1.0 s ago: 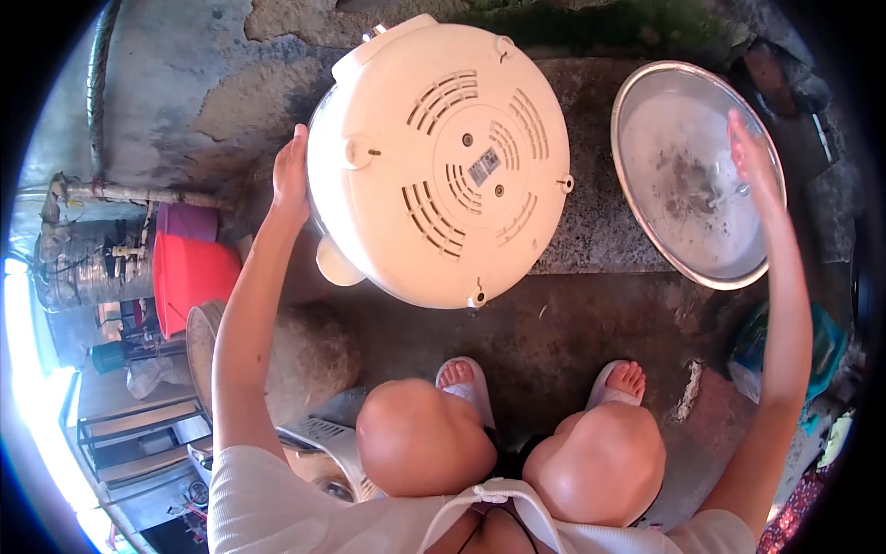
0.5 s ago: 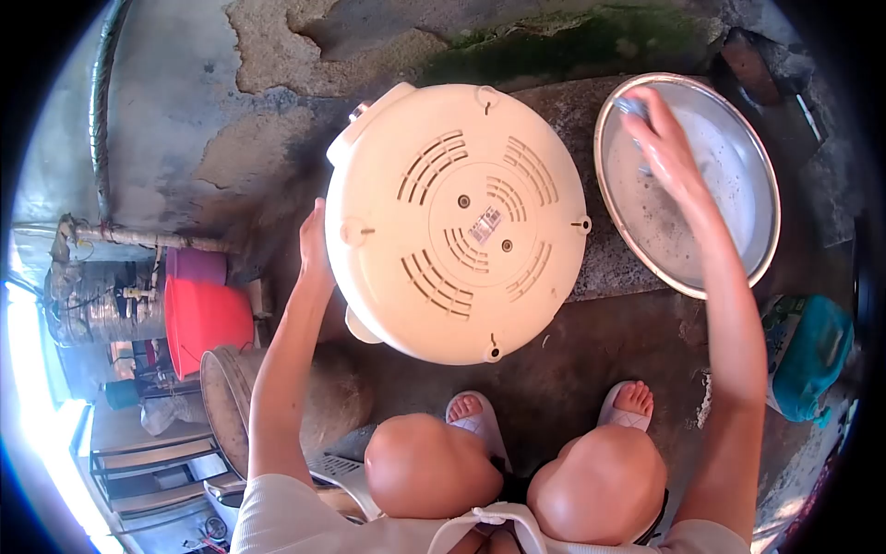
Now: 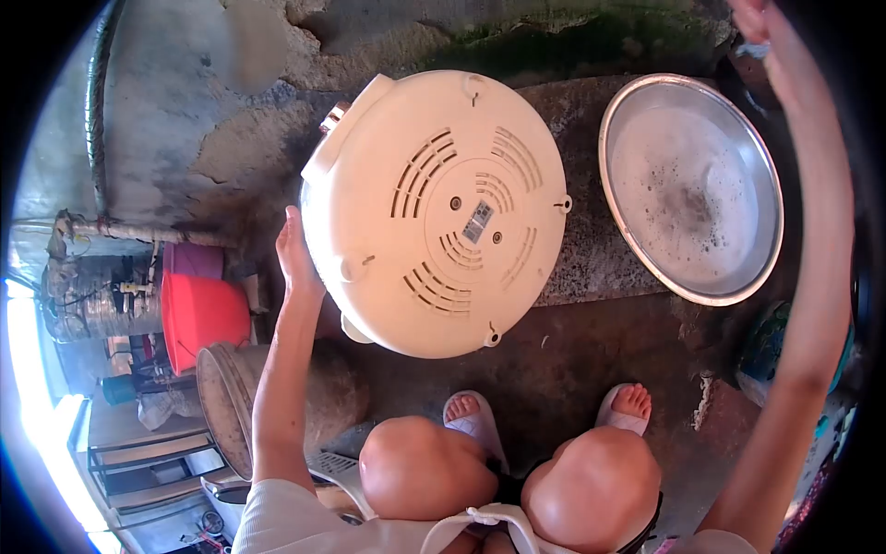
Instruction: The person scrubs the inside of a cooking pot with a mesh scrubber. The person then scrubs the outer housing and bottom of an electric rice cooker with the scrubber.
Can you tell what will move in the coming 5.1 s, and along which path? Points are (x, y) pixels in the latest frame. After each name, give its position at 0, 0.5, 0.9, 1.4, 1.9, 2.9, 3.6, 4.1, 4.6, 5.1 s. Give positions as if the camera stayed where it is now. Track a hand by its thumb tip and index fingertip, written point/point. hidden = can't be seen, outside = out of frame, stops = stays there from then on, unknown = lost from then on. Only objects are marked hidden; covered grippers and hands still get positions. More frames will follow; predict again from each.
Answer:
cream electric rice cooker: (435, 213) (436, 210) (431, 211) (434, 208) (436, 219) (454, 215) (456, 224) stops
silver mesh scrubber: (750, 47) (537, 78) (448, 65) (507, 74) (449, 53) (417, 190) (482, 173) (482, 257) (445, 285) (564, 230)
left hand: (292, 207)/(318, 207) (289, 204)/(320, 203) (290, 207)/(326, 207) (295, 220)/(322, 217) (291, 197)/(321, 195) (317, 210)/(345, 211) (321, 201)/(347, 203) (321, 202)/(344, 198) (326, 213)/(352, 206) (314, 217)/(334, 209)

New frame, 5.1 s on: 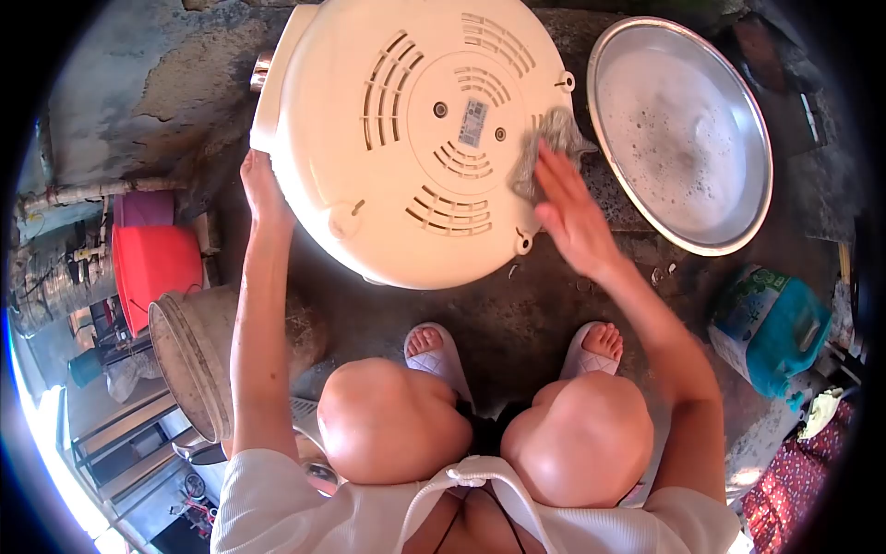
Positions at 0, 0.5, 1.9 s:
cream electric rice cooker: (415, 136) (402, 114) (407, 122)
silver mesh scrubber: (550, 150) (535, 182) outside
left hand: (259, 134)/(282, 125) (251, 134)/(273, 123) (240, 126)/(278, 126)
right hand: (530, 213)/(538, 164) (495, 277)/(492, 219) (548, 15)/outside

